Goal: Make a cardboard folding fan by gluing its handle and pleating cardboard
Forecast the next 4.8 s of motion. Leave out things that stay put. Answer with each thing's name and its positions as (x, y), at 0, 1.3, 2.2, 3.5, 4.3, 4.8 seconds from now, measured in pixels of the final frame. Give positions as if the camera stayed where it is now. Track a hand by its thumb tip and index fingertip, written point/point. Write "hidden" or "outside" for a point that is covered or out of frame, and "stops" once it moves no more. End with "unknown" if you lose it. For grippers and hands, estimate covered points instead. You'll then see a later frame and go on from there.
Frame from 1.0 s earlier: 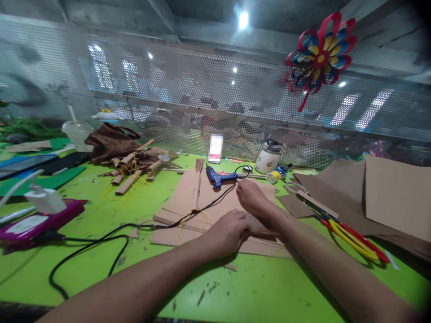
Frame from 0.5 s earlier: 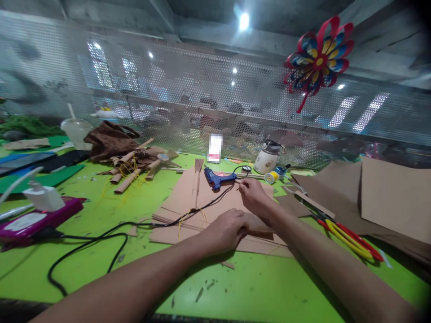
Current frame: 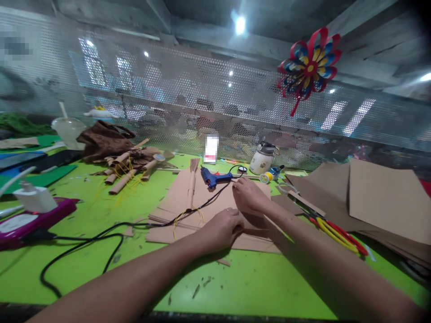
small brown cardboard piece: (251, 224) (251, 226) (251, 225) (252, 218) (247, 211) (281, 181)
blue hot glue gun: (212, 179) (213, 183) stops
left hand: (244, 229)/(244, 233) (240, 228)/(241, 233) (240, 228)/(241, 232) (241, 225)/(242, 225) (240, 219)/(240, 221) (236, 209)/(242, 204)

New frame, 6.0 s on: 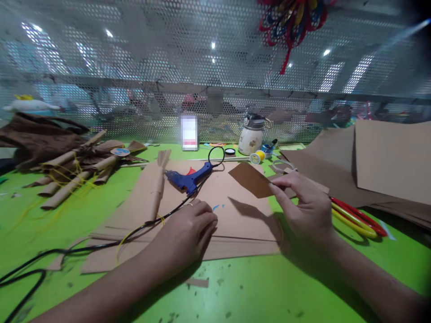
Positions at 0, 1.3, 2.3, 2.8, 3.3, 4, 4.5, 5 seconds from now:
small brown cardboard piece: (252, 179) (230, 208) (232, 211) (234, 213) stops
left hand: (216, 225)/(219, 228) (223, 221)/(224, 226) (224, 221)/(222, 226) (225, 222)/(226, 222) (223, 225)/(223, 230) (233, 232)/(240, 228) (230, 233)/(234, 233) (230, 234)/(234, 232)
right hand: (276, 187)/(272, 186) (242, 221)/(239, 227) (241, 222)/(239, 228) (246, 220)/(245, 225) (247, 222)/(250, 225) (249, 220)/(252, 226) (251, 220)/(253, 224) (251, 220)/(246, 217)

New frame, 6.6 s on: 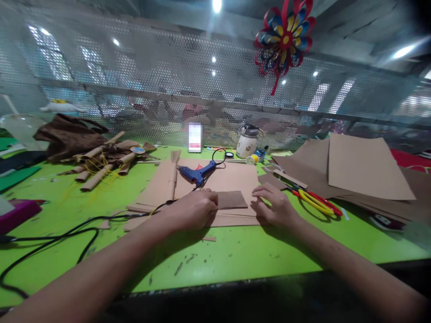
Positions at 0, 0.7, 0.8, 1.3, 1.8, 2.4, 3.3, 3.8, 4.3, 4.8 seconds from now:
small brown cardboard piece: hidden (231, 199) (231, 203) (234, 211) (233, 216) stops
right hand: (254, 202)/(250, 203) (242, 207)/(239, 208) (243, 210)/(241, 209) (249, 198)/(246, 204) (239, 202)/(238, 206) (237, 204)/(236, 208) (238, 204)/(237, 209) (243, 204)/(242, 208) stops

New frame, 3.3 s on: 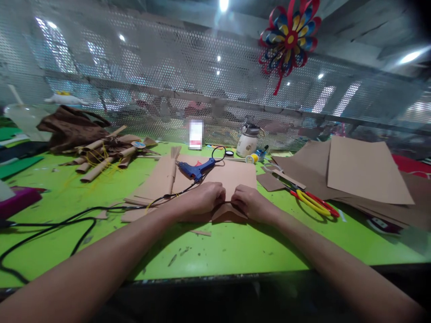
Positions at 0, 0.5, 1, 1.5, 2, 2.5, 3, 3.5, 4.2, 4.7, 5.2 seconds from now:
left hand: (222, 205)/(222, 204) (216, 201)/(216, 205) (219, 200)/(220, 207) (220, 199)/(221, 202) (217, 203)/(218, 205) (225, 198)/(223, 204) (224, 203)/(222, 206) (221, 208)/(219, 209) (231, 193)/(214, 204) (238, 197)/(224, 209) (235, 193)/(228, 202)
right hand: (235, 202)/(233, 206) (240, 201)/(239, 205) (240, 203)/(239, 206) (238, 203)/(237, 205) (241, 205)/(238, 208) (237, 202)/(237, 204) (240, 204)/(239, 206) (242, 208)/(241, 211) (239, 204)/(240, 208) (239, 201)/(236, 201) (239, 194)/(237, 198)

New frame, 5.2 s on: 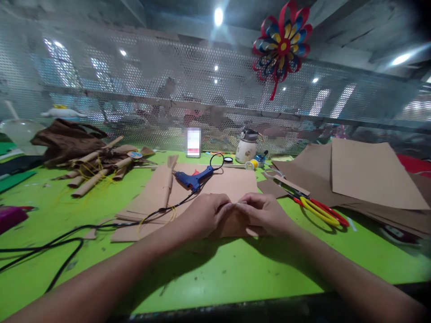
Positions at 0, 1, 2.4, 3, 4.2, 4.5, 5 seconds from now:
small brown cardboard piece: (233, 223) (234, 229) (239, 228) (240, 223) (233, 213) (234, 202) (233, 208)
left hand: (234, 206)/(228, 215) (237, 214)/(229, 223) (232, 217)/(223, 227) (226, 219)/(219, 227) (223, 206)/(224, 210) (224, 201)/(225, 203) (227, 215)/(225, 217)
right hand: (239, 207)/(237, 210) (238, 212)/(237, 217) (241, 205)/(247, 209) (244, 202)/(250, 205) (243, 209)/(237, 206) (248, 204)/(237, 203) (241, 213)/(241, 220)

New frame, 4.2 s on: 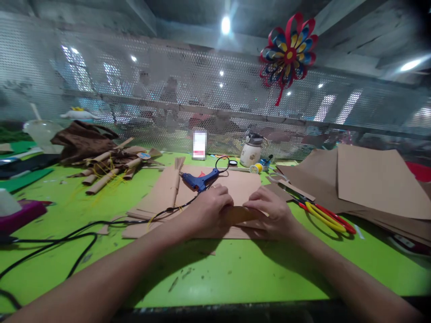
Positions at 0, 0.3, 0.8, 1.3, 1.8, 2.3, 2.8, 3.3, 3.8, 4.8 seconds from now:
small brown cardboard piece: (238, 214) (240, 203) (238, 210) stops
left hand: (229, 207)/(230, 211) (230, 202)/(231, 205) (232, 216)/(230, 218) (232, 214)/(230, 218) (234, 214)/(230, 219) (231, 215)/(229, 217) (230, 214)/(229, 216) (229, 215)/(230, 217) (232, 215)/(232, 222) (226, 214)/(224, 216)
right hand: (249, 211)/(243, 207) (254, 206)/(243, 204) (246, 215)/(246, 223) (243, 217)/(243, 222) (243, 215)/(243, 220) (244, 214)/(246, 217) (244, 214)/(246, 216) (244, 215)/(246, 216) (246, 215)/(247, 215) (244, 217)/(236, 219)

